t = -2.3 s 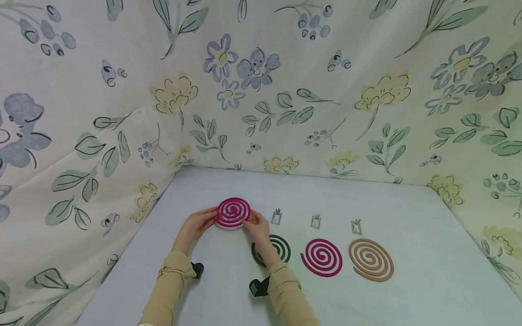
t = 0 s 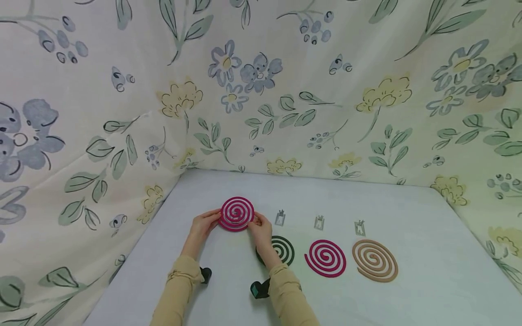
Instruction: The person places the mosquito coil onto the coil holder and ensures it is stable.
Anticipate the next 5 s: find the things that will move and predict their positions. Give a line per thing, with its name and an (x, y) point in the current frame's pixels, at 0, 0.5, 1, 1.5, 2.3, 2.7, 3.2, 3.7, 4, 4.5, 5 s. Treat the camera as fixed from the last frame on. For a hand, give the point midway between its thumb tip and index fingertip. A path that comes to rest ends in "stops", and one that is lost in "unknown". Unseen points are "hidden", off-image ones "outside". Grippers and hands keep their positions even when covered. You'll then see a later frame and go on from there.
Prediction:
left hand: (218, 213) (217, 213) (216, 213) (216, 213) (213, 214) (215, 208) (252, 227) (262, 250) stops
right hand: (250, 219) (251, 219) (251, 219) (254, 222) (271, 230) (285, 238) (302, 246) (294, 254) (293, 257) stops

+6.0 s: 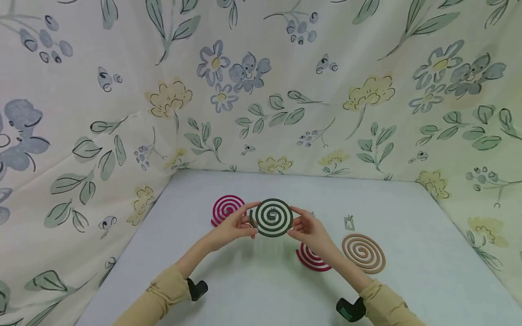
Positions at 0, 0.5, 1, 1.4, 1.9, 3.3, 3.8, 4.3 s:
dark green spiral mosquito coil: (272, 217) (274, 204) (274, 199) (274, 193) (275, 200) (274, 206) stops
left hand: (258, 218) (256, 206) (259, 202) (261, 199) (263, 204) (263, 210) stops
right hand: (288, 221) (292, 210) (290, 205) (288, 200) (288, 207) (287, 214) stops

